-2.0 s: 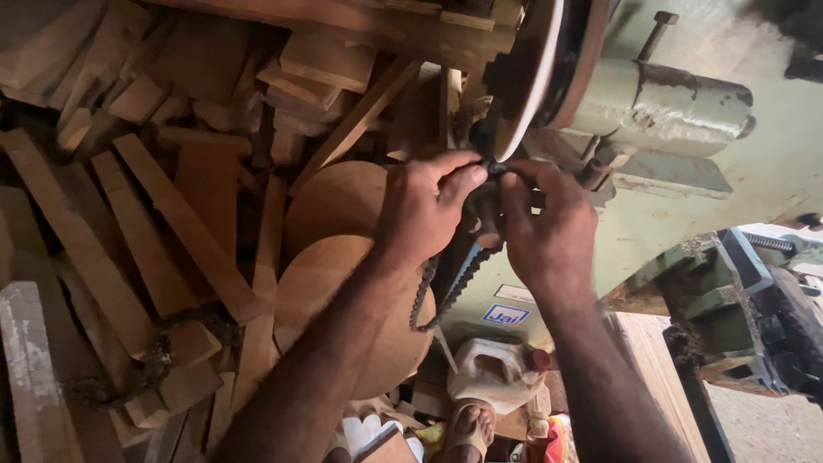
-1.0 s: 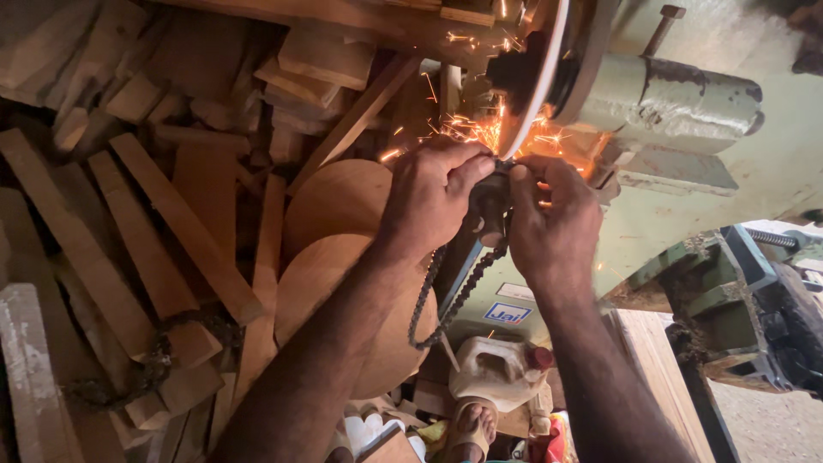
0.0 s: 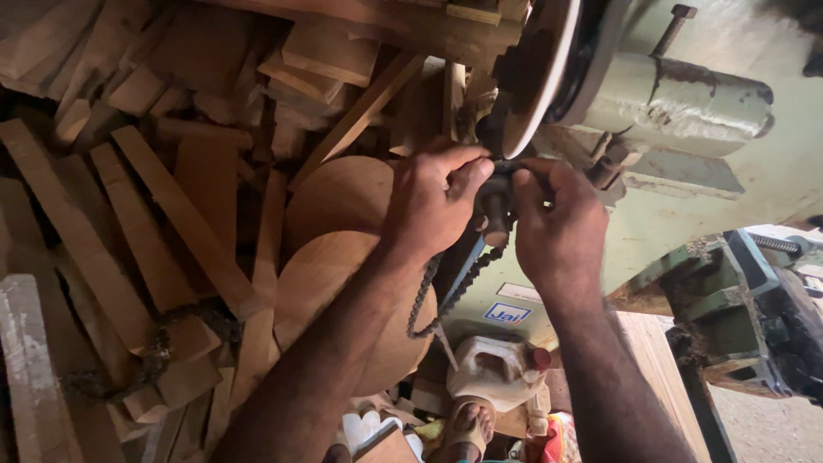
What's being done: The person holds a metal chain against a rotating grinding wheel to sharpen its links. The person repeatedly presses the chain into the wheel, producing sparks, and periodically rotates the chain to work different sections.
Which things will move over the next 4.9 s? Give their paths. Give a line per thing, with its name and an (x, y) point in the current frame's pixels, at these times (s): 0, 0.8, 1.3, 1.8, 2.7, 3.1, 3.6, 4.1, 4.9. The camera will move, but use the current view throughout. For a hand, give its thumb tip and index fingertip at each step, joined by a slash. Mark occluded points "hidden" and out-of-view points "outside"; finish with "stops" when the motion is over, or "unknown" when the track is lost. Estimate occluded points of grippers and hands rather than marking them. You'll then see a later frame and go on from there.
left hand: (487, 161)/(485, 153) (492, 163)/(478, 167) (489, 164)/(486, 150) (476, 171)/(478, 158) (483, 159)/(484, 148) (483, 158)/(485, 151) (476, 177)/(473, 162) (482, 166)/(481, 158) (485, 163)/(483, 156)

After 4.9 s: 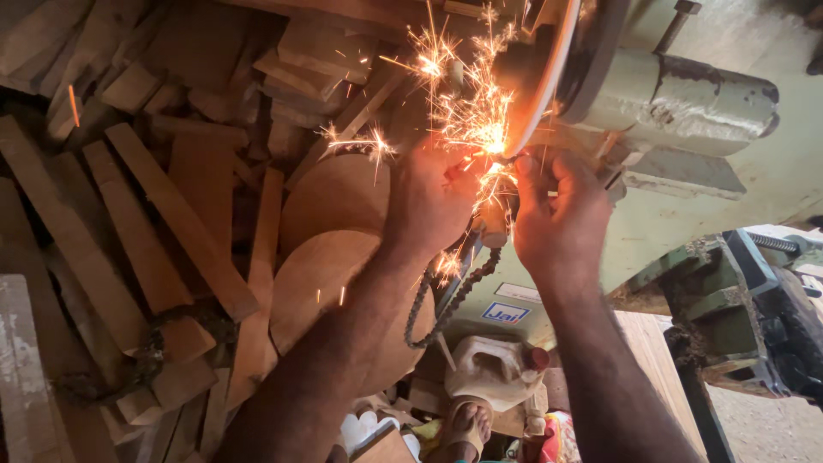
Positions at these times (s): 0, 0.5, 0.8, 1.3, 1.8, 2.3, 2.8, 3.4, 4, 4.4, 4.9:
left hand: (483, 159)/(481, 152) (470, 172)/(473, 145) (476, 162)/(477, 150) (482, 150)/(482, 139) (483, 153)/(484, 144) (477, 163)/(478, 145) (484, 150)/(486, 141) (488, 154)/(482, 147) (475, 161)/(478, 145) (474, 164)/(476, 154) (483, 156)/(485, 147)

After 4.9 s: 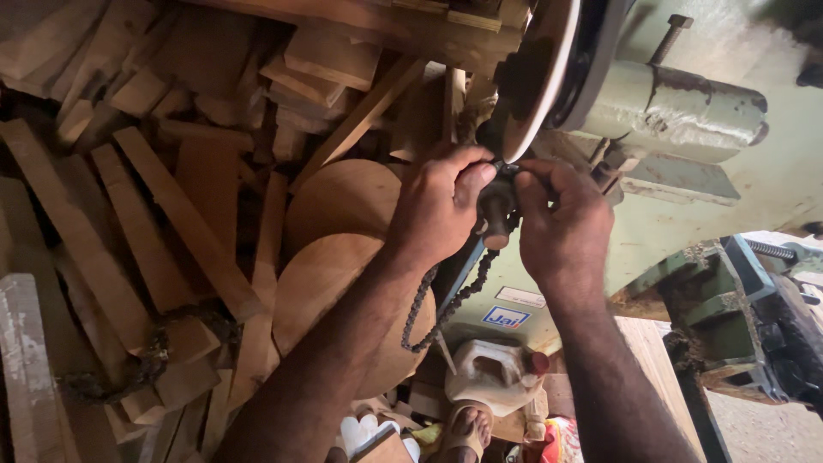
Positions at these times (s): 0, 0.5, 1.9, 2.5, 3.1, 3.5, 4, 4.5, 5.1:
left hand: (490, 166)/(492, 158) (495, 163)/(495, 157) (488, 167)/(492, 157) (490, 175)/(490, 163) (484, 179)/(485, 167) (488, 174)/(491, 164) (488, 174)/(489, 166) (479, 183)/(483, 165) (480, 180)/(481, 169)

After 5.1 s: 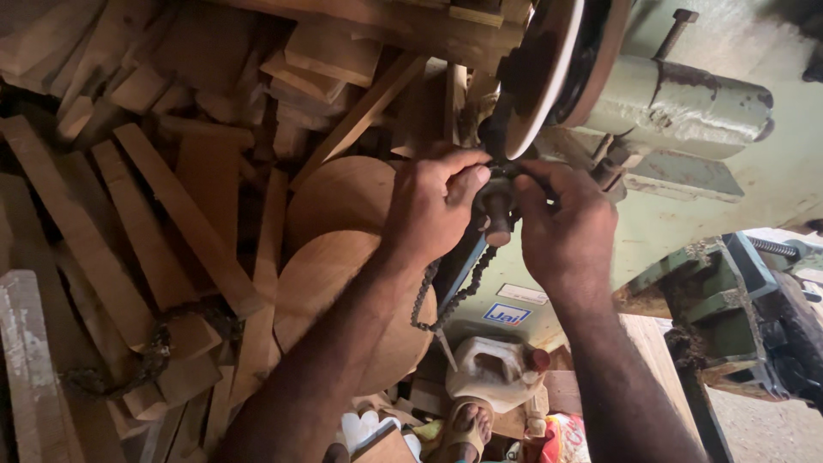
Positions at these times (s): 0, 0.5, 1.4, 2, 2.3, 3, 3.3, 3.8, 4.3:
metal cutting chain loop: (480, 264) (477, 271) (476, 272) (472, 268) (471, 275) (472, 282) (473, 287) (468, 263) (468, 263)
left hand: (486, 170)/(487, 158) (489, 166)/(490, 153) (484, 171)/(485, 157) (482, 167)/(482, 159) (483, 166)/(483, 156) (480, 176)/(482, 165) (472, 188)/(475, 166) (301, 453)/(301, 435) (300, 447)/(294, 434)
right hand: (523, 180)/(529, 164) (524, 178)/(532, 168) (523, 182)/(529, 169) (515, 181)/(521, 167) (516, 176)/(522, 166) (515, 178)/(521, 173) (516, 193)/(528, 173) (572, 443)/(578, 427) outside

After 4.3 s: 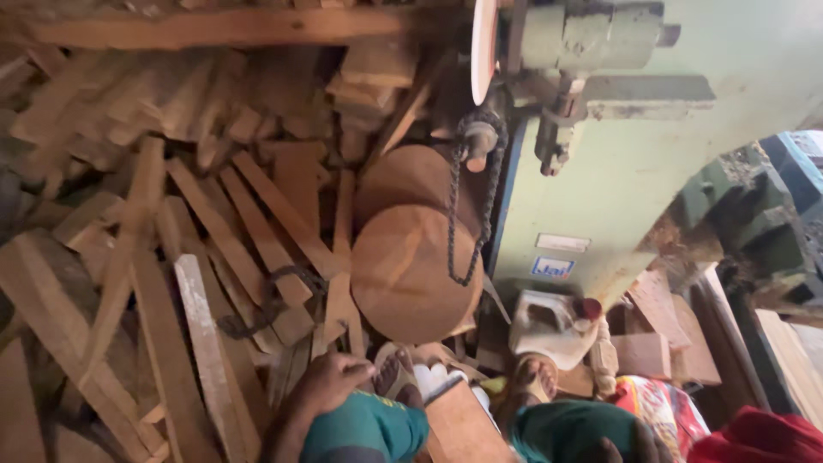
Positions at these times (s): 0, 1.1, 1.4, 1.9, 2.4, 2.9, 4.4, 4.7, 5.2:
metal cutting chain loop: (476, 195) (435, 207) (454, 287) (474, 394) (480, 399) (504, 433) outside outside hidden
left hand: (372, 369)/(367, 364) (405, 167)/(410, 153) (409, 277)/(417, 263) (434, 366)/(445, 360) (445, 370)/(446, 341) (456, 395)/(463, 371) (352, 401)/(362, 387) (352, 401)/(364, 388) (371, 389)/(373, 373)
right hand: (599, 440)/(603, 429) (486, 180)/(494, 167) (494, 312)/(504, 298) (490, 421)/(502, 405) (495, 430)/(508, 413) (525, 460)/(533, 437) outside outside (556, 386)/(563, 384)

